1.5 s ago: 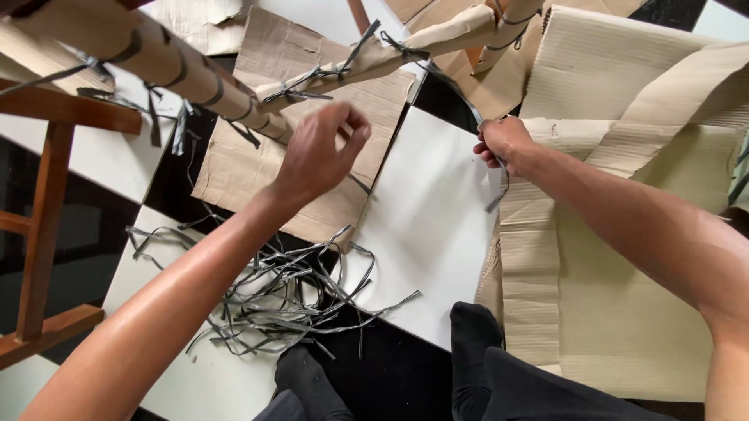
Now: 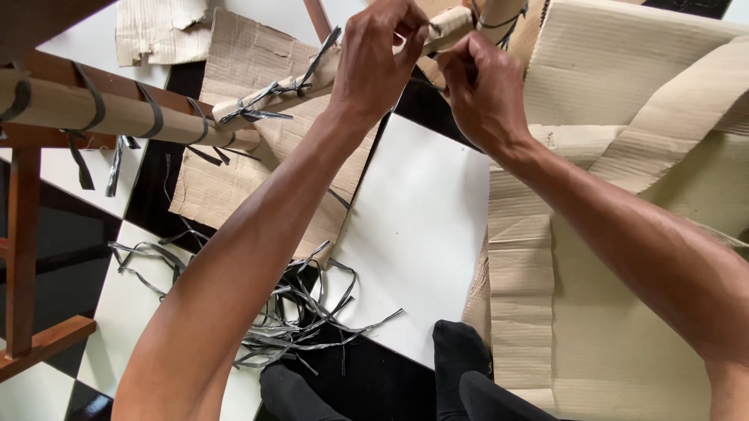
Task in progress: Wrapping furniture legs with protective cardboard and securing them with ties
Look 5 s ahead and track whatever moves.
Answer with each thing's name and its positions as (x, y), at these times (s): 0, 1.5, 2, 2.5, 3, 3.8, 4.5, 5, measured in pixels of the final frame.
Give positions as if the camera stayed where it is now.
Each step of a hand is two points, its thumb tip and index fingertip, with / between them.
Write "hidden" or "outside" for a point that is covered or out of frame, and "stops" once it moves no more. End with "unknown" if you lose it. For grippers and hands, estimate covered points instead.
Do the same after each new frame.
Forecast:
dark plastic tie: (435, 41) (447, 58) (426, 46) (443, 51) (457, 58) (434, 52) (428, 48) (431, 36)
left hand: (432, 27)/(425, 30) (451, 67)/(450, 56) (439, 36)/(445, 19) (442, 44)/(422, 34) (446, 10)/(434, 33) (411, 5)/(412, 8) (399, 7)/(388, 12) (425, 45)/(413, 58)
right hand: (442, 58)/(447, 68) (446, 67)/(425, 42) (430, 54)/(422, 45) (429, 43)/(455, 42) (439, 40)/(448, 46) (453, 76)/(461, 71) (437, 61)/(437, 56) (428, 39)/(433, 34)

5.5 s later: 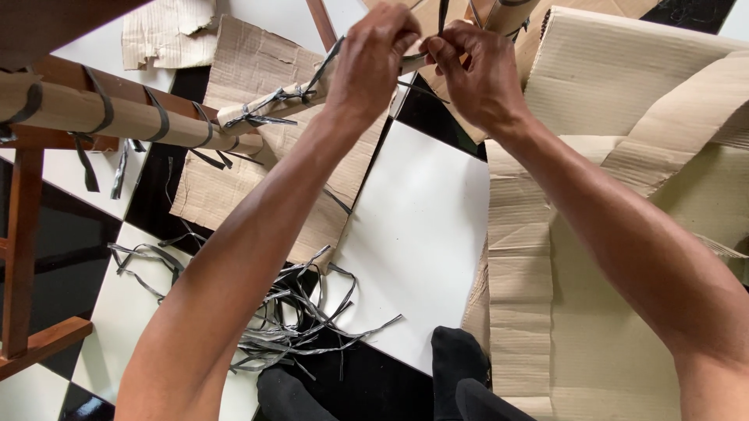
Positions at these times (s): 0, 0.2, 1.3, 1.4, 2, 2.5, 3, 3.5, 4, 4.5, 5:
dark plastic tie: (429, 49) (430, 50) (432, 62) (432, 61) (437, 62) (452, 19) stops
short creased cardboard strip: (520, 295) (520, 295) (520, 295) (520, 295) (520, 295) (520, 295) (520, 295) (520, 295) (520, 295) (512, 268) (496, 254)
long curled cardboard strip: (676, 126) (676, 126) (676, 126) (676, 126) (676, 126) (676, 126) (676, 126) (676, 126) (733, 74) outside (743, 82)
tangled bunch of plastic ties: (284, 313) (284, 313) (284, 313) (284, 313) (284, 313) (284, 313) (284, 313) (259, 282) (250, 296) (257, 288) (261, 280)
left hand: (409, 26)/(410, 35) (416, 41)/(426, 22) (426, 37)/(440, 35) (429, 38)/(436, 37) (419, 27)/(421, 34) (243, 233)/(250, 223) (216, 274)/(228, 250) (250, 305)/(250, 279) (241, 298)/(248, 281) (248, 289)/(252, 274) (245, 285)/(251, 269)
right hand: (428, 39)/(433, 64) (425, 53)/(429, 54) (434, 44)/(441, 42) (435, 43)/(438, 43) (447, 81)/(456, 84) (436, 176)/(441, 170) (436, 202)/(437, 192) (517, 115)/(524, 107) (497, 130)/(535, 83) (495, 116)/(497, 81) (549, 113)/(548, 94)

